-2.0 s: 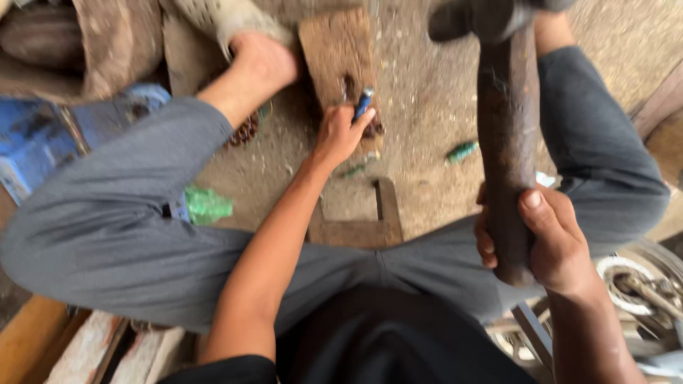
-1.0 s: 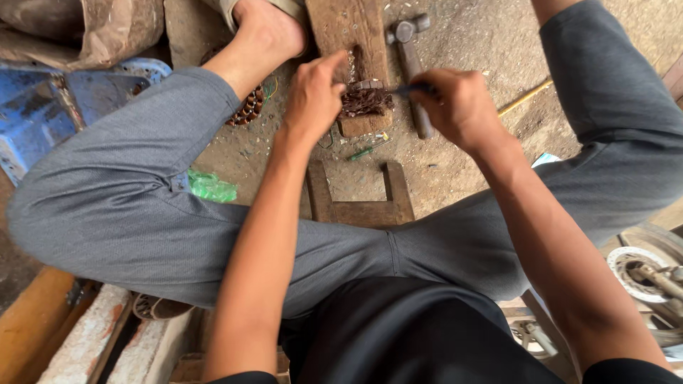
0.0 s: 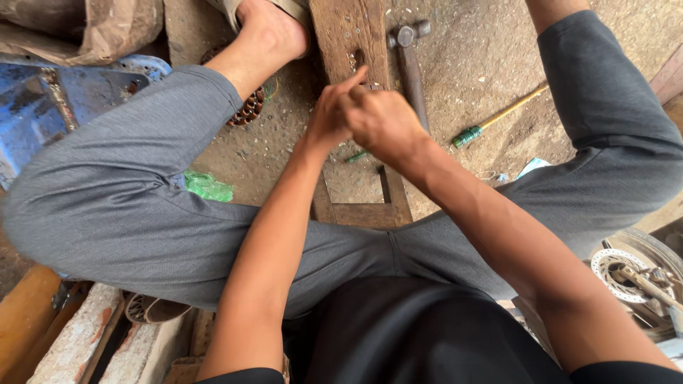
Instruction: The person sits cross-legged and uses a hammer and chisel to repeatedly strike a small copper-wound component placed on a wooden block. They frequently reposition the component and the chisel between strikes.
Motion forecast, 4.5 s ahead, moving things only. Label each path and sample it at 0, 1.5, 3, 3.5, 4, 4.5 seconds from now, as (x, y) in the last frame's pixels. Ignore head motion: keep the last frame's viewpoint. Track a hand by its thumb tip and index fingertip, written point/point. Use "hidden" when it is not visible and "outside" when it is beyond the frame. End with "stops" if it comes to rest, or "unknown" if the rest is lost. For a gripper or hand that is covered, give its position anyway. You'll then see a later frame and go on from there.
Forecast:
ball-peen hammer with wooden handle: (412, 77) (441, 98) (440, 106) (497, 134) (421, 68) (430, 103)
blue-handled chisel: hidden (365, 103) (365, 103) (344, 86) (284, 62) (423, 131)
left hand: (376, 96)/(370, 64) (377, 109)/(366, 84) (373, 109)/(364, 91) (355, 73)/(355, 92) (296, 76)/(290, 83) (341, 132)/(336, 95)
right hand: (360, 110)/(352, 101) (466, 136)/(470, 139) (464, 133)/(473, 156) (502, 154)/(489, 175) (416, 104)/(421, 94) (420, 145)/(415, 143)

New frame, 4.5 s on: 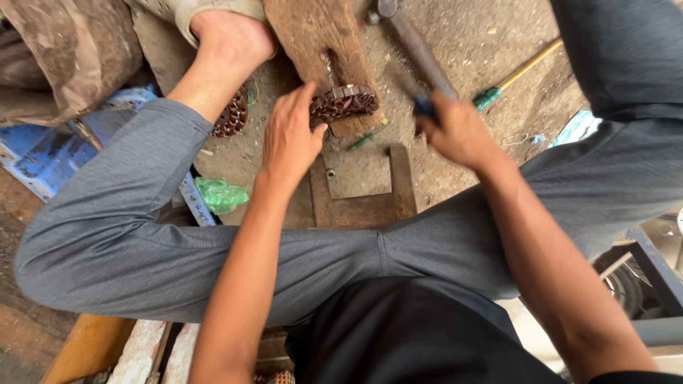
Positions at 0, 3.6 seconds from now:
blue-handled chisel: (423, 105) (389, 131)
copper-wound stator: (344, 105) (360, 109)
left hand: (332, 121)/(318, 83) (350, 93)/(351, 91)
right hand: (420, 121)/(415, 119) (391, 128)/(392, 116)

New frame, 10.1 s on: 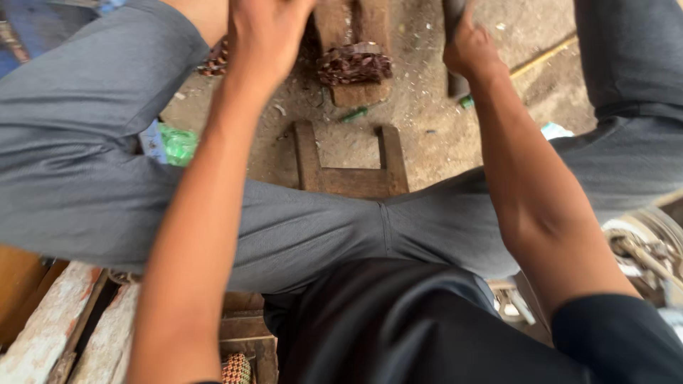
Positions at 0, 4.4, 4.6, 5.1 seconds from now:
ball-peen hammer with wooden handle: (454, 30) (439, 68) (434, 67) (446, 44)
blue-handled chisel: hidden (353, 74) (340, 84) (347, 90)
left hand: outside (365, 70)/(361, 40) (354, 77)/(351, 36) (359, 80)/(357, 47)
right hand: (443, 16)/(452, 9) (375, 51)/(377, 43) (416, 34)/(434, 40) (454, 82)/(461, 90)

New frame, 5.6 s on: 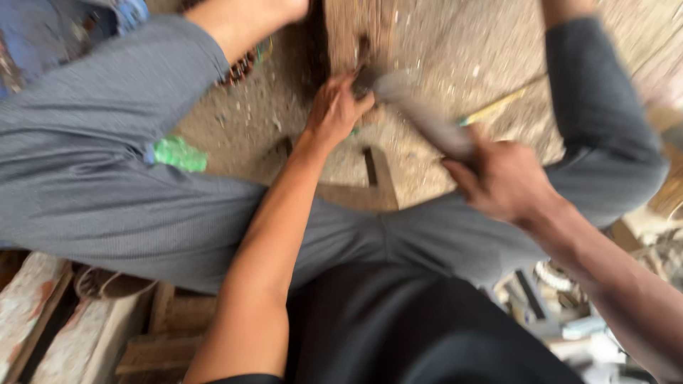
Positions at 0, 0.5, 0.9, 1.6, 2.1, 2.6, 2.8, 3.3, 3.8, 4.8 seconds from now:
ball-peen hammer with wooden handle: (432, 126) (466, 98) (492, 48) (412, 90) stops
blue-handled chisel: (361, 90) (365, 96) (297, 45) (385, 162) (382, 127) (372, 99) (366, 90) (457, 128) (433, 110) (405, 104)
copper-wound stator: (372, 94) (372, 94) (372, 94) (372, 94) (372, 94) (355, 91) (351, 93) (365, 88) (365, 90) (377, 93)
left hand: (373, 95)/(365, 72) (378, 105)/(366, 62) (322, 40)/(320, 37) (359, 143)/(359, 144) (301, 94)/(292, 59) (322, 97)/(320, 68) (331, 95)/(329, 68) (343, 82)/(336, 56) (336, 75)/(344, 51) (349, 73)/(366, 53)
right hand: (453, 164)/(472, 150) (461, 151)/(479, 141) (478, 70)/(488, 74) (399, 175)/(384, 145) (389, 138)/(386, 120) (382, 99)/(378, 96) (389, 89)/(393, 93) (452, 136)/(457, 120) (432, 114)/(431, 106) (407, 114)/(410, 100)

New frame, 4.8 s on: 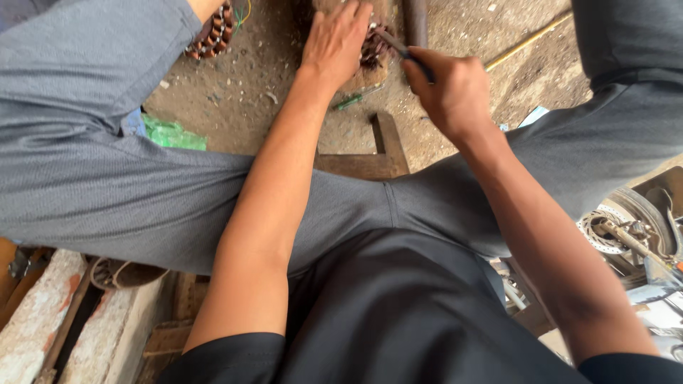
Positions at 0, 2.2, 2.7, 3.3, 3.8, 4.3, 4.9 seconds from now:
ball-peen hammer with wooden handle: (415, 23) (415, 23) (415, 23) (415, 23) (408, 25) outside (469, 53)
blue-handled chisel: (406, 53) hidden hidden (354, 26) (354, 55) (362, 43) (365, 56)

